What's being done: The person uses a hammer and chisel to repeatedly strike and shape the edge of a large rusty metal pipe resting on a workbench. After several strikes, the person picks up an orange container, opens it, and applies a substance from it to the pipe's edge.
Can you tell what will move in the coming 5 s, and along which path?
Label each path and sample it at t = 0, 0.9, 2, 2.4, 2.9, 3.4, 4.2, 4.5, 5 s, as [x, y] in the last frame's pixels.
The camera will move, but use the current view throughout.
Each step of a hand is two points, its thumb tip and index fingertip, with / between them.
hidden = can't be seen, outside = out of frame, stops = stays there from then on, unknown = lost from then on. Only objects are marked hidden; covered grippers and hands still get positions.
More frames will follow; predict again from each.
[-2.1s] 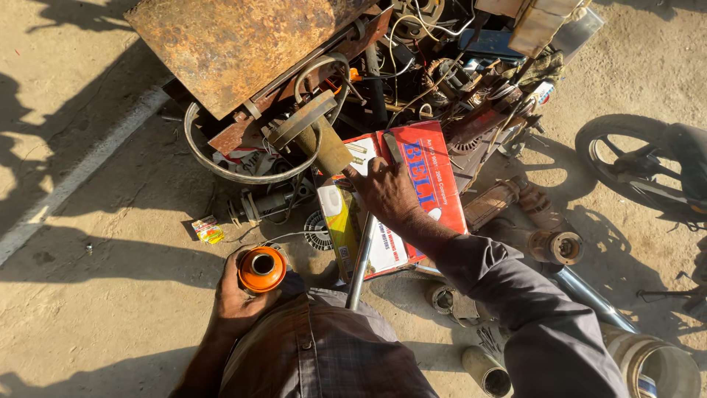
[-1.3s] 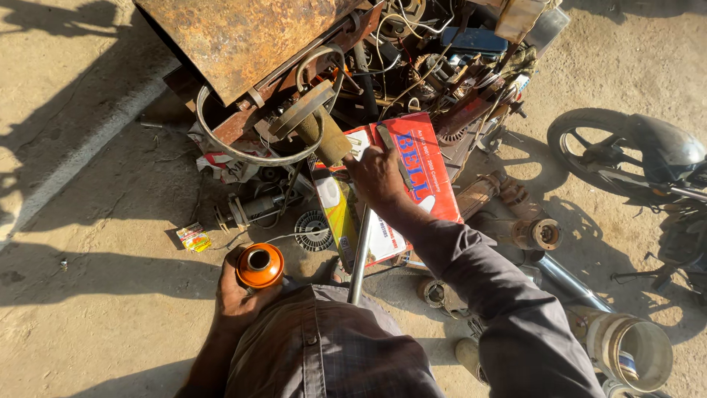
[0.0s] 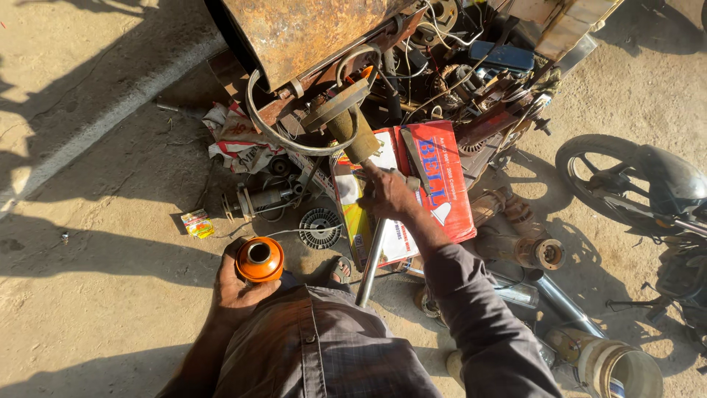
small orange container: [260, 259] [272, 258] [264, 250] [242, 194] [216, 186] [228, 251] [231, 255] [211, 172] [240, 90]
left hand: [276, 279]/[257, 242] [287, 278]/[269, 238] [283, 268]/[260, 227] [255, 219]/[238, 179] [227, 209]/[214, 171] [242, 271]/[222, 239] [251, 266]/[223, 237] [241, 180]/[186, 150] [254, 105]/[232, 66]
right hand: [354, 195]/[360, 150] [367, 185]/[354, 153] [344, 185]/[350, 165] [362, 194]/[365, 166] [358, 186]/[364, 167] [348, 176]/[360, 144] [343, 175]/[346, 154] [376, 198]/[381, 158] [427, 247]/[451, 232]

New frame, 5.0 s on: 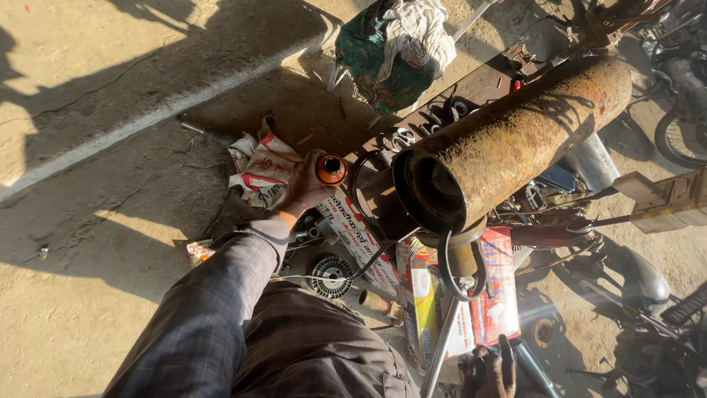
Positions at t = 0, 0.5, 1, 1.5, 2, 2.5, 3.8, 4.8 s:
small orange container: [330, 169] [371, 193] hidden hidden hidden hidden hidden hidden
left hand: [339, 184]/[329, 147] [369, 206]/[382, 169] [378, 231]/[372, 187] [468, 252]/[449, 231] [476, 246]/[453, 225] [474, 247]/[449, 221] [430, 306]/[425, 278] [340, 278]/[351, 258]
right hand: [486, 348]/[501, 330] [447, 345]/[462, 328] [459, 297]/[529, 287] [458, 301]/[509, 275] [457, 361]/[491, 339] [457, 342]/[482, 317] [404, 323]/[418, 268] [427, 282]/[471, 251]

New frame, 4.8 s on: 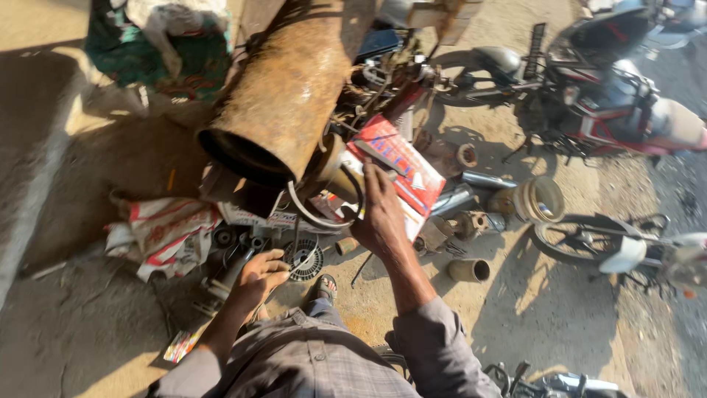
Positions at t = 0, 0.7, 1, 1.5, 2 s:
left hand: [291, 270]/[287, 246] [267, 268]/[269, 250] [256, 271]/[258, 253] [241, 281]/[240, 263] [194, 327]/[190, 310]
right hand: [350, 214]/[358, 163] [320, 218]/[326, 189] [313, 250]/[316, 202] [274, 283]/[262, 248] [230, 189]/[240, 182]

